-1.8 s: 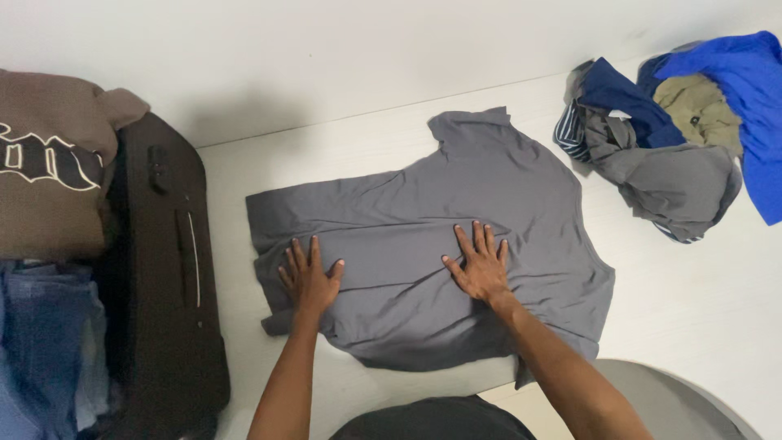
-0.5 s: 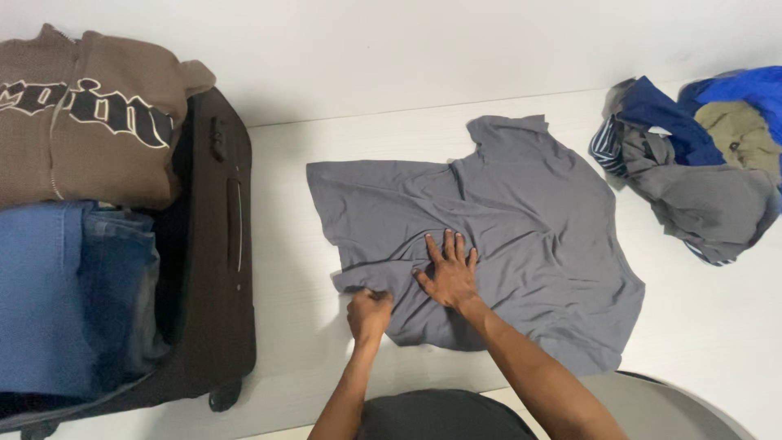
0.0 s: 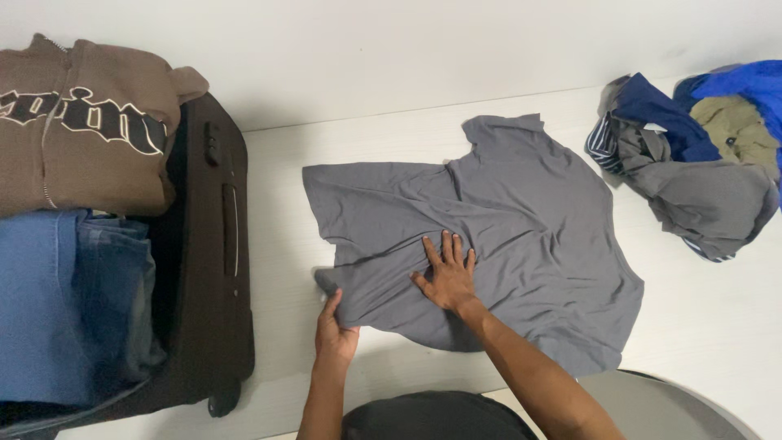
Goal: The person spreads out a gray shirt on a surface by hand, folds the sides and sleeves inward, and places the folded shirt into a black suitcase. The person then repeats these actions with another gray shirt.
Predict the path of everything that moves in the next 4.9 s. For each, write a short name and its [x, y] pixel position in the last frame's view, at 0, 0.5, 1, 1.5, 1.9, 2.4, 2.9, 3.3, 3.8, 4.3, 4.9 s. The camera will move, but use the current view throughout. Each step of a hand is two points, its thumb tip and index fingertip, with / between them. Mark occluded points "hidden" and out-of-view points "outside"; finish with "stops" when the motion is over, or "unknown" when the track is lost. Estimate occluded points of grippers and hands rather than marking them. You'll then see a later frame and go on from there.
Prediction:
gray T-shirt: [479, 244] [470, 246] [461, 258] [458, 257] [440, 257] [427, 239] [426, 238] [418, 231] [426, 235] [430, 253] [438, 254]
left hand: [339, 294]/[342, 288] [323, 316]/[321, 313] [310, 331]/[284, 321] [359, 265]/[330, 240] [327, 263]/[291, 240] [331, 194]/[302, 175] [327, 195]/[297, 179] [326, 188]/[299, 169] [329, 185]/[299, 165] [378, 295]/[352, 274] [364, 327]/[330, 302]
right hand: [412, 275]/[427, 237] [408, 277]/[423, 238] [393, 304]/[403, 260] [471, 240]/[492, 210] [503, 206]/[519, 186] [488, 156]/[506, 137] [509, 128]/[529, 121] [488, 137]/[500, 120] [488, 134]/[507, 110] [467, 277]/[487, 243] [482, 304]/[504, 270]

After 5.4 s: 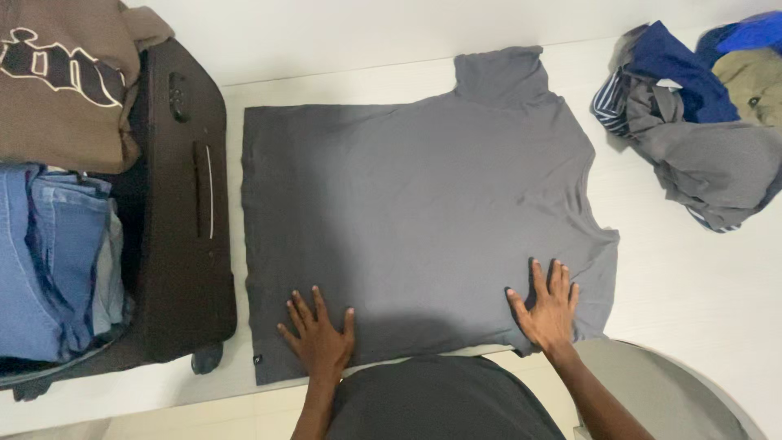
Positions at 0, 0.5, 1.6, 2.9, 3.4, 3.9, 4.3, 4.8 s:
gray T-shirt: [428, 222] [415, 236] [418, 231] [419, 202] [420, 202] [443, 214] stops
left hand: [349, 311]/[311, 289] [350, 322]/[319, 296] [320, 373]/[320, 358] [318, 253]/[299, 238] [322, 281]/[297, 259] [346, 290]/[316, 267] [336, 296]/[302, 278] [331, 299]/[293, 285]
right hand: [509, 293]/[537, 261] [571, 304]/[605, 286] [593, 353]/[589, 367] [537, 224]/[541, 215] [517, 226]/[535, 222] [535, 223]/[551, 211] [508, 189]/[508, 180] [539, 240]/[568, 224]

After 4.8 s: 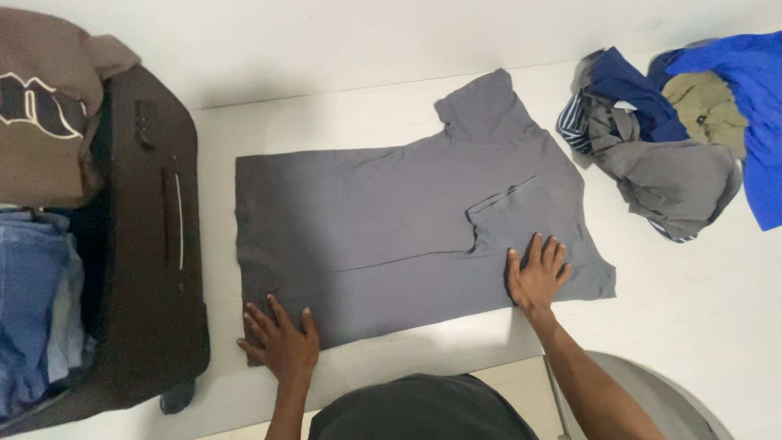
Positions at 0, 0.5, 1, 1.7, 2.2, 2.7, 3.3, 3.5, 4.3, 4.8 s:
gray T-shirt: [422, 230] [416, 235] [411, 235] [411, 214] [410, 218] [413, 233] [421, 243] stops
left hand: [306, 310]/[267, 297] [428, 268]/[415, 238] [414, 260]/[399, 230] [368, 155]/[360, 144] [345, 155]/[341, 158] [335, 194]/[332, 185] [325, 174]/[304, 171] [327, 185]/[299, 191] [282, 216]/[246, 230] [227, 241]/[225, 243]
right hand: [513, 252]/[540, 236] [460, 247]/[474, 224] [468, 225]/[478, 207] [493, 82]/[513, 71] [500, 82]/[501, 83] [583, 166]/[578, 163] [544, 207]/[559, 201] [502, 216]/[508, 199] [505, 239]/[513, 234] [488, 226]/[509, 206]

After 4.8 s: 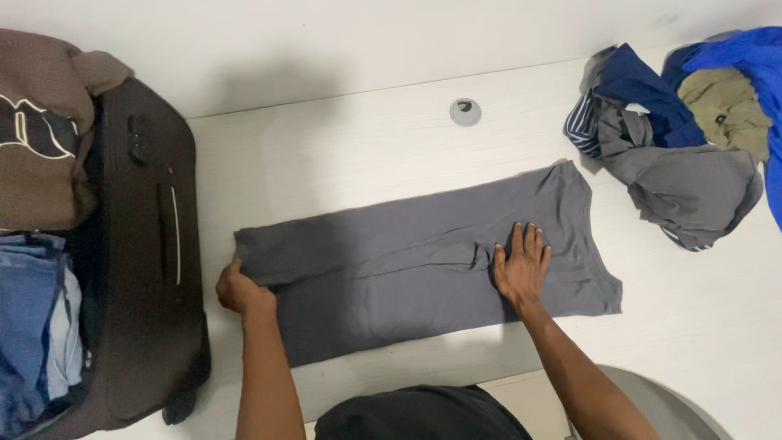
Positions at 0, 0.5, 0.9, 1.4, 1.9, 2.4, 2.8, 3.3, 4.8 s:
gray T-shirt: [428, 266] [422, 273] [400, 282] [414, 267] [434, 267] [426, 267] [438, 266] [503, 268] [532, 262]
left hand: [234, 263]/[232, 262] [380, 260]/[361, 236] [347, 268]/[326, 242] [299, 258]/[289, 240] [270, 255]/[269, 228] [251, 250]/[248, 218] [284, 235]/[276, 225] [434, 206]/[433, 189] [483, 232]/[477, 206]
right hand: [498, 246]/[520, 224] [425, 250]/[435, 221] [477, 251]/[492, 225] [448, 275]/[453, 250] [300, 377]/[291, 349] [261, 370]/[259, 363] [299, 334]/[303, 324] [472, 295]/[473, 287] [492, 308]/[504, 287]

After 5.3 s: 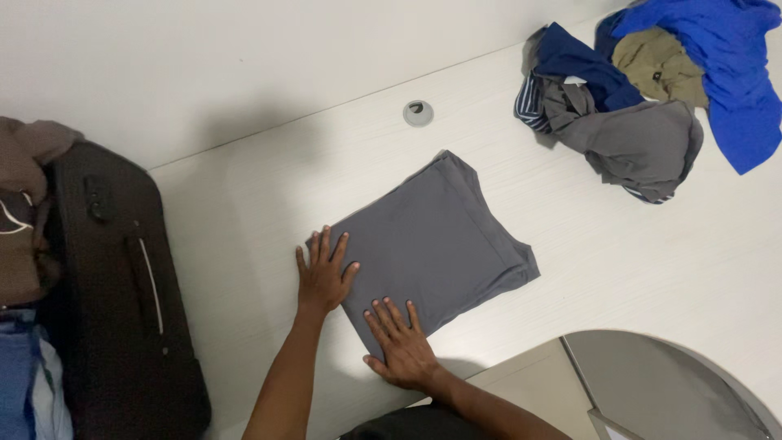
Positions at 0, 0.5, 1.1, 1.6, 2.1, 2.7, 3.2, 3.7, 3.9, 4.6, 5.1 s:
gray T-shirt: [418, 254] [406, 257] [401, 263] [423, 250] [444, 244] [440, 246] [438, 239] [440, 242] [439, 242] [447, 242] [419, 186]
left hand: [358, 263]/[344, 233] [320, 260]/[308, 241] [298, 258]/[292, 254] [336, 214]/[345, 209] [414, 165]/[413, 163] [424, 170]/[416, 162] [455, 209]/[441, 178] [444, 220]/[431, 185] [417, 233]/[394, 206] [403, 215]/[398, 216] [379, 209]/[382, 205]
right hand: [365, 357]/[370, 314] [361, 365]/[353, 341] [369, 366]/[365, 350] [443, 319]/[442, 307] [500, 280]/[509, 274] [509, 278]/[518, 267] [435, 256]/[470, 236] [435, 258]/[469, 238] [438, 262]/[462, 239] [419, 210]/[429, 208] [437, 155]/[428, 158]

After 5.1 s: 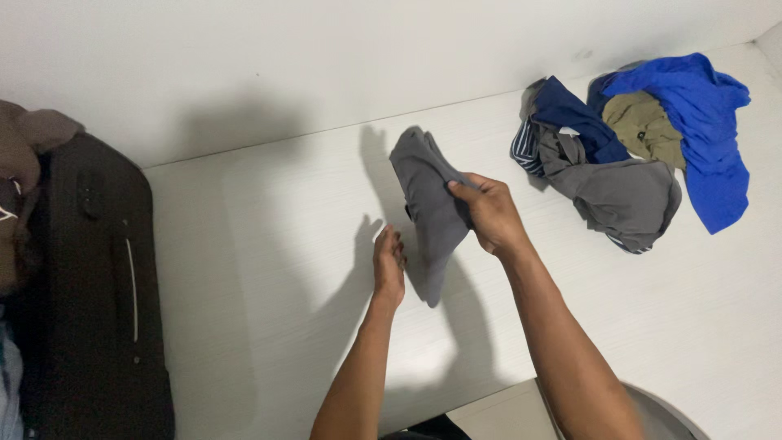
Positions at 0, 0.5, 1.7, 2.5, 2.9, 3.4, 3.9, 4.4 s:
gray T-shirt: [433, 210] [426, 264] [425, 266] [419, 240] [374, 248] [86, 206] outside outside
left hand: [387, 228]/[388, 224] [380, 248]/[379, 248] [388, 299]/[355, 304] [389, 252]/[383, 265] [327, 259]/[327, 251] outside outside outside
right hand: [453, 184]/[443, 186] [496, 259]/[488, 249] [469, 303]/[506, 299] [450, 252]/[449, 252] [439, 243]/[427, 233] [214, 172]/[198, 156] outside outside

